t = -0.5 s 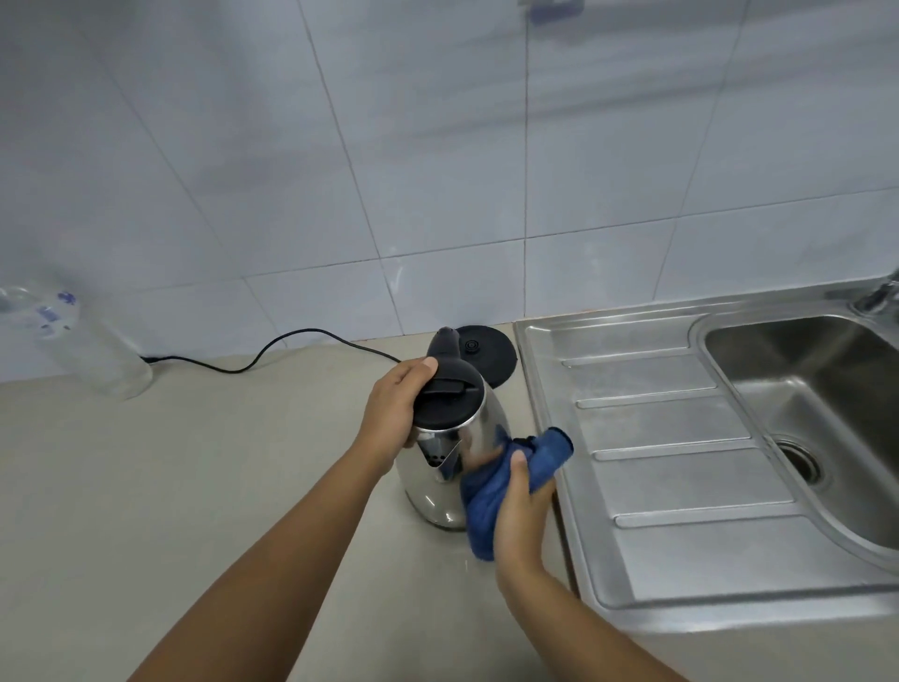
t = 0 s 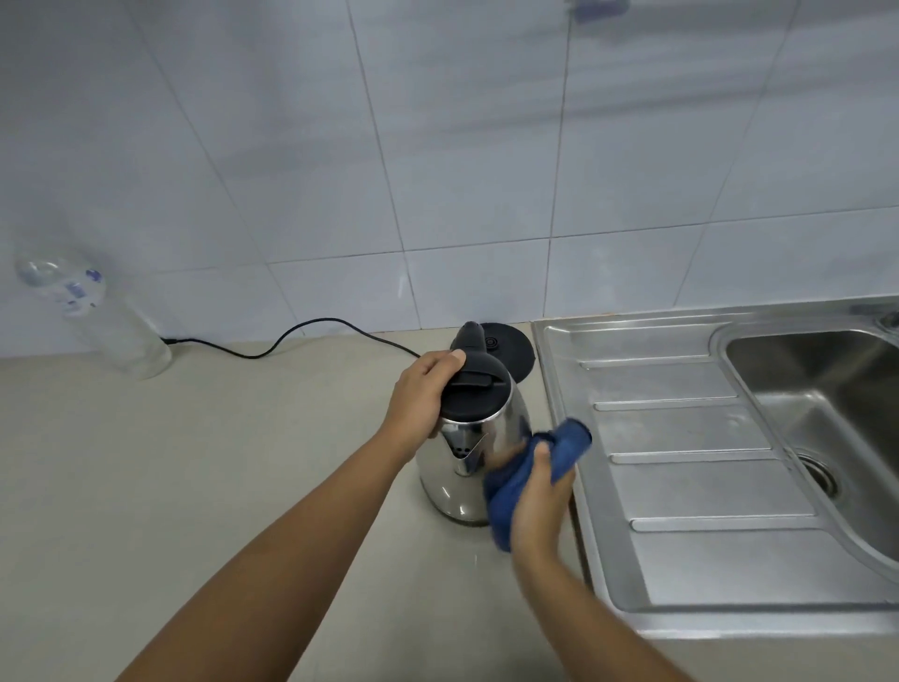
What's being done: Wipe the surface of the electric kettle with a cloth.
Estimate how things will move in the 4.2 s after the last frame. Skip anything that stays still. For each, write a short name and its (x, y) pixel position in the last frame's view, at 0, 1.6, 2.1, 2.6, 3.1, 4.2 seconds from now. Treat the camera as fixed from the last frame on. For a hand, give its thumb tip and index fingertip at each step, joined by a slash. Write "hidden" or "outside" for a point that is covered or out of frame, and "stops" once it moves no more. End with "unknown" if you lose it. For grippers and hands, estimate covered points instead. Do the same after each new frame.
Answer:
stainless steel electric kettle: (472, 437) (470, 442) (471, 456) (469, 430) (454, 421) (486, 304)
blue cloth: (523, 478) (562, 475) (607, 515) stops
left hand: (460, 352)/(467, 368) (452, 348)/(462, 364) (434, 351)/(432, 356) (418, 335)/(423, 338) (378, 363)/(362, 378) (423, 250)/(423, 277)
right hand: (535, 447)/(543, 448) (538, 484)/(548, 458) (491, 519)/(544, 459) (465, 489)/(533, 429) (498, 443)/(513, 417) (523, 285)/(535, 283)

